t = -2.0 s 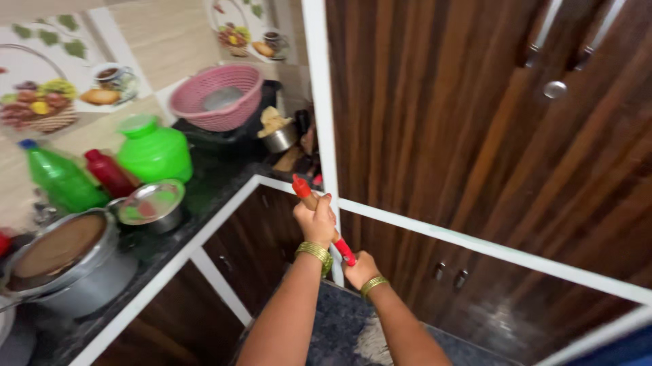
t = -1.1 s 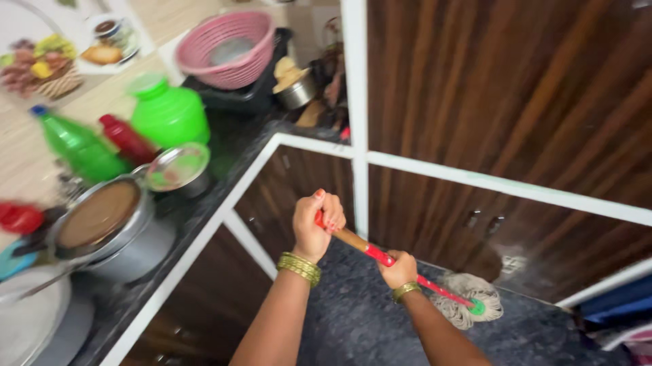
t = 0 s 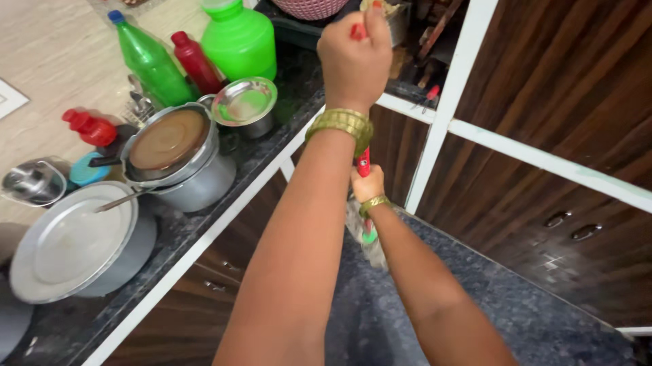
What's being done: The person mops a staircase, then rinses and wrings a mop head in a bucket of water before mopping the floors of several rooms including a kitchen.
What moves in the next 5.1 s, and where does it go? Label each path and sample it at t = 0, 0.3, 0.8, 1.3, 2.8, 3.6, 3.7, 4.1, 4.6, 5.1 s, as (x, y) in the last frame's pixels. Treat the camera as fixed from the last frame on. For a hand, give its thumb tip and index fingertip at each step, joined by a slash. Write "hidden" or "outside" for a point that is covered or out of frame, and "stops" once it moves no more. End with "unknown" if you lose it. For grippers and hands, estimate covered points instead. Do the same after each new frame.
string mop with red and wooden handle: (364, 166) (383, 150) (350, 174) (389, 192) (348, 242) (401, 189) (414, 190) (535, 252) outside (556, 307)
left hand: (379, 8)/(372, 47) (405, 58)/(400, 69) (357, 143)/(356, 153) (391, 147)/(387, 154) (386, 247)/(374, 264) (408, 128)/(398, 132) (415, 122)/(406, 131) (528, 199)/(530, 206) outside outside/(643, 295)
right hand: (353, 170)/(357, 178) (364, 154)/(371, 159) (342, 195)/(350, 191) (379, 197)/(384, 201) (325, 276)/(326, 266) (385, 192)/(389, 197) (403, 196)/(407, 201) (525, 256)/(524, 256) outside (502, 281)/(514, 287)

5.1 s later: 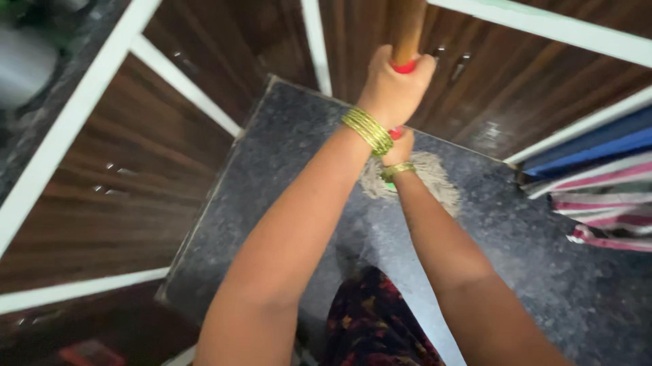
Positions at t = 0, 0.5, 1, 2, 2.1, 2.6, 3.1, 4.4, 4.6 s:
string mop with red and wooden handle: (396, 132) (275, 126) (123, 182) outside outside (121, 365) (129, 207) (179, 342) outside
left hand: (429, 58)/(417, 83) (265, 94)/(262, 111) (68, 195)/(78, 203) outside outside outside (41, 203)/(62, 206) unknown
right hand: (377, 129)/(390, 134) (246, 156)/(251, 154) (149, 228)/(152, 217) (94, 364)/(92, 347) outside/(105, 357) (90, 347)/(90, 328) (140, 203)/(155, 201) outside/(180, 363) outside/(192, 365)

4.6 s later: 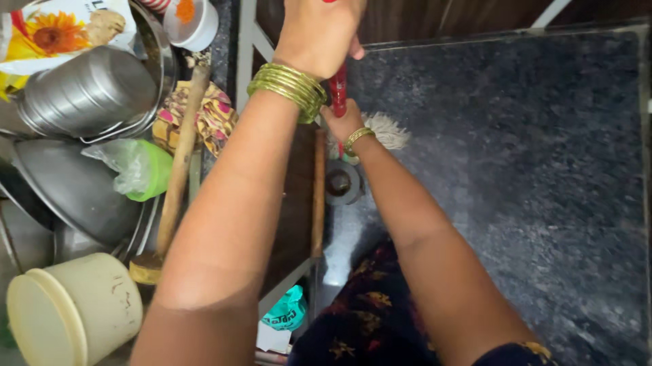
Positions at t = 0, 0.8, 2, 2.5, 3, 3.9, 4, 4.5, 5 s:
string mop with red and wooden handle: (339, 100) (552, 123) (381, 187) (576, 251) (576, 317) (352, 305) (332, 323) (345, 311) (385, 360)
right hand: (327, 108)/(336, 109) (536, 118)/(541, 128) (358, 172)/(367, 181) (531, 216)/(530, 228) (551, 284)/(552, 288) (333, 267)/(335, 255) (321, 281)/(320, 271) (304, 260)/(305, 255) (379, 295)/(385, 299)

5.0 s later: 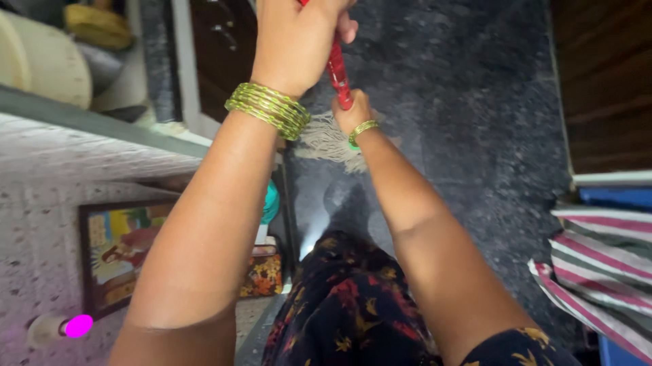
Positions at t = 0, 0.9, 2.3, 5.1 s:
string mop with red and wooden handle: (343, 91) (642, 165) outside (303, 206)
left hand: outside/(348, 14) outside outside unknown
right hand: (337, 99)/(343, 107) (565, 149)/(574, 146) (605, 86)/(606, 90) (285, 220)/(293, 231)

